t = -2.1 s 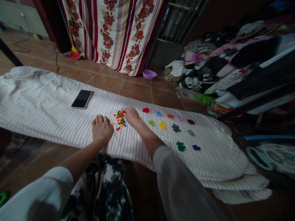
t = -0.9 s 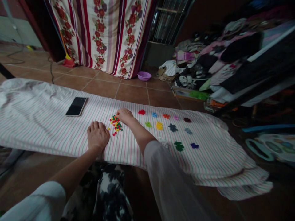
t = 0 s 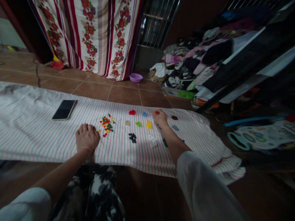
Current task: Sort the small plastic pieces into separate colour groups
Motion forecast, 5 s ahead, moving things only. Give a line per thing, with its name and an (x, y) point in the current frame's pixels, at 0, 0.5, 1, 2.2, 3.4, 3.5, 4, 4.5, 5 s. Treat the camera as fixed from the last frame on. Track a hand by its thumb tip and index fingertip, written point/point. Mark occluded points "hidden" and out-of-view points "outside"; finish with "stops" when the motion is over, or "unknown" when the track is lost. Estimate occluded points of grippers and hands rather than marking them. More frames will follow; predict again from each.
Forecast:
small red plastic piece: hidden hidden hidden hidden hidden hidden (111, 117) (121, 113) (136, 110)
right hand: (155, 114)/(153, 113) (160, 118)/(156, 115) (159, 118)/(156, 114) unknown

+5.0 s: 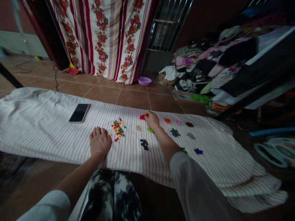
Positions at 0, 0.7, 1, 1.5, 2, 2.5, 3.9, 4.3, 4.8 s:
small red plastic piece: hidden hidden hidden hidden hidden (122, 131) (148, 116) stops
right hand: (146, 116)/(144, 116) (142, 117)/(139, 117) (129, 121)/(125, 122) (121, 126)/(118, 127) (123, 127)/(119, 128) (123, 132)/(120, 132) (148, 117)/(145, 116) stops

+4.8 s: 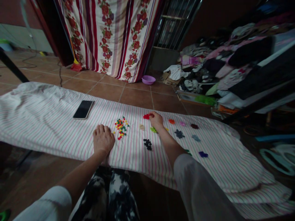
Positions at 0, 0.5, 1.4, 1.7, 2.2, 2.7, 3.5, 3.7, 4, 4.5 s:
small red plastic piece: hidden hidden hidden hidden hidden (124, 134) (127, 132) (125, 133) (126, 130) (150, 118)
right hand: (151, 117)/(148, 115) (152, 117)/(148, 115) (125, 136)/(122, 133) (124, 134)/(122, 132) (124, 133)/(122, 132) (126, 134)/(124, 133) (129, 136)/(124, 132) (128, 136)/(123, 132) (127, 133)/(124, 130) (150, 121)/(148, 118)

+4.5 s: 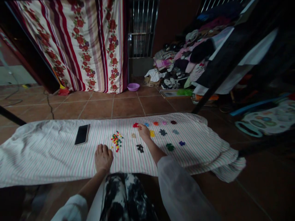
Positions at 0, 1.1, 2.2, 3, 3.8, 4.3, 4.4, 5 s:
small red plastic piece: hidden hidden hidden (126, 135) (139, 124) hidden hidden hidden
right hand: (139, 128)/(136, 126) (138, 128)/(135, 125) (117, 144)/(117, 145) (126, 135)/(126, 136) (138, 123)/(138, 124) (136, 126)/(133, 126) (131, 130)/(129, 129) (121, 133)/(119, 133)

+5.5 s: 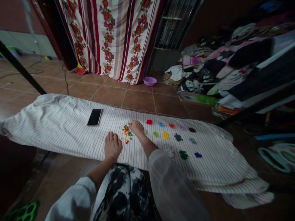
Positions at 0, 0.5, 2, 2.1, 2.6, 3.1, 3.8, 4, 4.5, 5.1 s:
small red plastic piece: (130, 125) (146, 122) (154, 122) (154, 122) hidden hidden hidden hidden hidden hidden
small red plastic piece: hidden hidden hidden hidden hidden hidden (125, 128) (134, 127) (150, 126) (154, 123)
right hand: (131, 125)/(130, 126) (144, 124)/(143, 123) (154, 124)/(151, 121) (154, 124)/(151, 122) (154, 124)/(150, 121) (126, 130)/(124, 129) (126, 128)/(124, 128) (135, 128)/(132, 127) (151, 127)/(148, 125) (155, 124)/(152, 122)

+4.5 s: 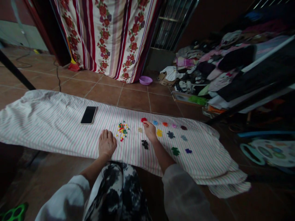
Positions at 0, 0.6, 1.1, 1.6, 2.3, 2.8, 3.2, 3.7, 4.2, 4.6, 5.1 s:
small red plastic piece: hidden hidden hidden hidden hidden hidden hidden hidden hidden (125, 125) (148, 121)

